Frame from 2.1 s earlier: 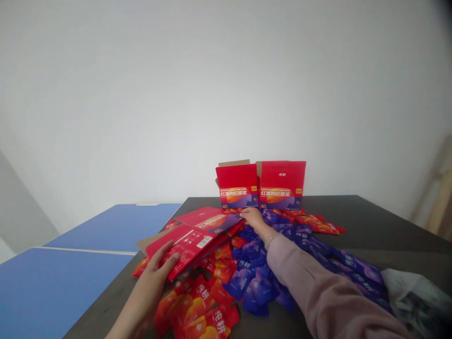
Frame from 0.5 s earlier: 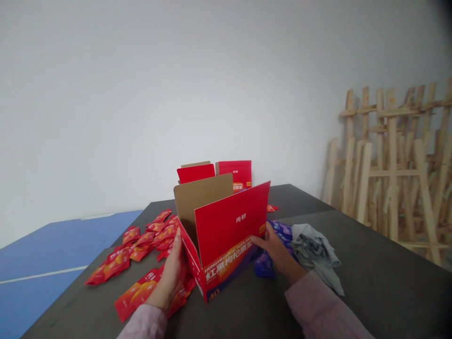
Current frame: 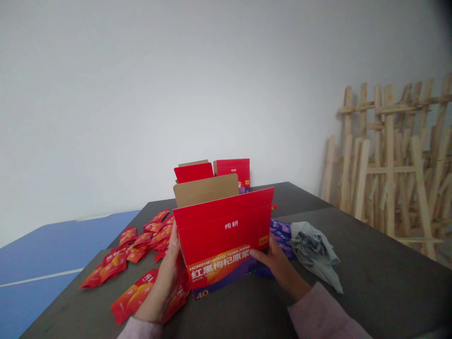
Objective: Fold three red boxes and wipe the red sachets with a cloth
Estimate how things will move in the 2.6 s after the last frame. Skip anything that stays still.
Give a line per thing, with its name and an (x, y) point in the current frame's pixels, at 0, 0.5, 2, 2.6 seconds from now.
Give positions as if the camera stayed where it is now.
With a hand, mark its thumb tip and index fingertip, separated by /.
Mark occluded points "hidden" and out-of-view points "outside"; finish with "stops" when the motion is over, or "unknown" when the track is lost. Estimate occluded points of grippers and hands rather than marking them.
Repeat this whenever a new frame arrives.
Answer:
left hand: (180, 230)/(188, 225) (169, 248)/(183, 236) (189, 266)/(186, 253) (197, 274)/(195, 253)
right hand: (251, 251)/(254, 226) (256, 257)/(252, 244) (255, 251)/(253, 228) (254, 266)/(246, 243)

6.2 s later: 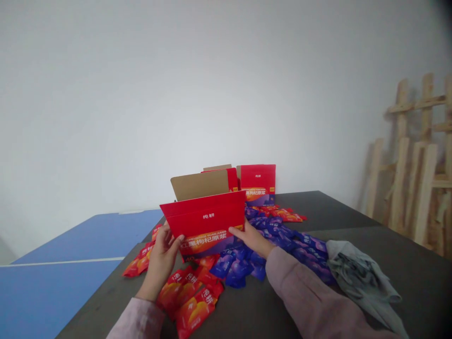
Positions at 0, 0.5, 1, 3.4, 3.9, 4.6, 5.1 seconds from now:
red cardboard box: (206, 218) (191, 207) (186, 202) (186, 193) stops
pile of red sachets: (185, 282) (185, 282) (185, 282) (185, 282) (185, 282) (192, 233) (191, 239)
left hand: (184, 234)/(179, 226) (176, 223)/(166, 205) (175, 212)/(172, 199) (180, 210)/(179, 205) unknown
right hand: (230, 229)/(231, 211) (210, 213)/(212, 201) (200, 204)/(203, 198) (205, 208)/(205, 199) (204, 214)/(202, 204) (204, 223)/(203, 220) (208, 228)/(207, 229)

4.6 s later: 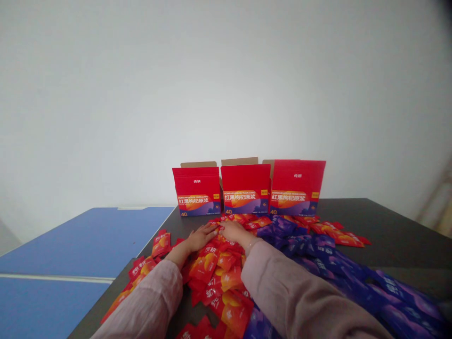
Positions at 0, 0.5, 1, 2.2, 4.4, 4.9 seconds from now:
pile of red sachets: (212, 266) (209, 274) (201, 280) (211, 287) (236, 252) (233, 254)
pile of purple sachets: (311, 264) (311, 264) (311, 264) (311, 264) (311, 264) (294, 271)
left hand: (217, 232)/(217, 225) (225, 244)/(224, 236) (186, 239)/(173, 234) (188, 259)/(181, 249) (252, 226)/(243, 221) (256, 221)/(247, 215)
right hand: (220, 231)/(218, 226) (225, 240)/(223, 239) (228, 244)/(223, 240) (227, 243)/(223, 239) (262, 222)/(255, 224) (262, 221)/(264, 216)

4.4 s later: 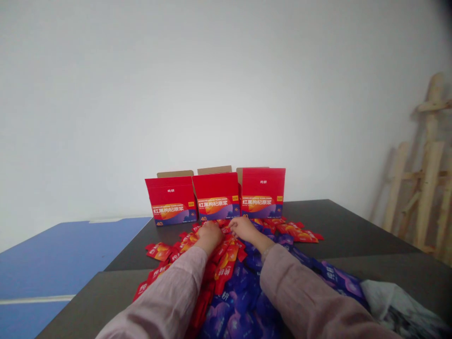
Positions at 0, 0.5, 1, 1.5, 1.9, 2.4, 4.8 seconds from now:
pile of red sachets: (210, 259) (209, 260) (207, 262) (200, 264) (201, 261) (202, 263) (200, 266)
pile of purple sachets: (268, 278) (258, 269) (257, 270) (260, 276) (260, 271) (257, 273) (267, 277)
left hand: (224, 231)/(218, 228) (229, 227)/(223, 221) (230, 229)/(227, 223) (231, 237)/(229, 235) (221, 225)/(218, 224) (228, 227)/(223, 224) (229, 237)/(232, 237)
right hand: (233, 227)/(228, 229) (234, 226)/(238, 221) (229, 229)/(237, 219) (232, 238)/(238, 231) (237, 229)/(240, 219) (229, 229)/(237, 221) (257, 225)/(265, 219)

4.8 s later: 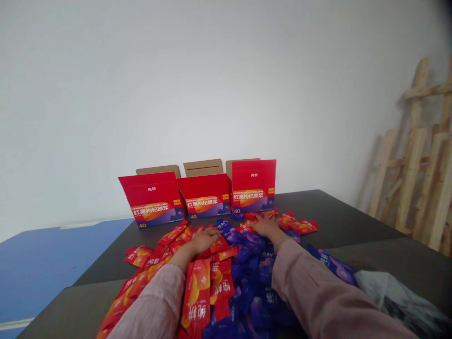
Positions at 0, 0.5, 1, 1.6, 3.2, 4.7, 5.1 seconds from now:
pile of purple sachets: (260, 273) (258, 273) (258, 273) (266, 272) (270, 280) (269, 271) (270, 271)
left hand: (219, 235)/(223, 234) (219, 235)/(223, 234) (221, 234)/(224, 232) (242, 224)/(242, 219) (244, 239)/(250, 234) (245, 243)/(252, 238) (246, 244)/(252, 237)
right hand: (248, 221)/(257, 214) (248, 221)/(250, 217) (248, 224)/(247, 226) (248, 222)/(249, 224) (251, 228)/(250, 230) (242, 224)/(242, 213) (256, 209)/(263, 204)

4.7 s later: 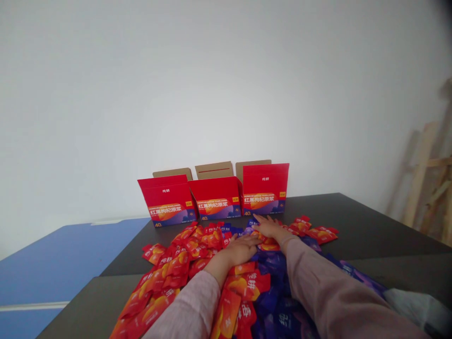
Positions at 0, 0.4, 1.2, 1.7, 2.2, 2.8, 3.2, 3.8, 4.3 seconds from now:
pile of red sachets: (196, 268) (194, 270) (194, 270) (190, 271) (182, 283) (172, 311) (172, 311) (169, 310) (174, 298)
pile of purple sachets: (281, 278) (282, 278) (282, 278) (283, 284) (292, 301) (321, 325) (315, 321) (324, 332) (315, 314)
left hand: (256, 247)/(264, 242) (257, 248)/(263, 241) (257, 248)/(264, 241) (254, 247)/(256, 244) (253, 264)/(252, 244) outside outside (216, 317)/(227, 277) (249, 322)/(242, 277)
right hand: (253, 227)/(253, 215) (268, 212)/(275, 207) (266, 221)/(269, 209) (260, 238)/(260, 234) (255, 247)/(255, 246) (250, 306)/(249, 267) (251, 331)/(250, 278) (253, 332)/(252, 277) (312, 309)/(299, 277)

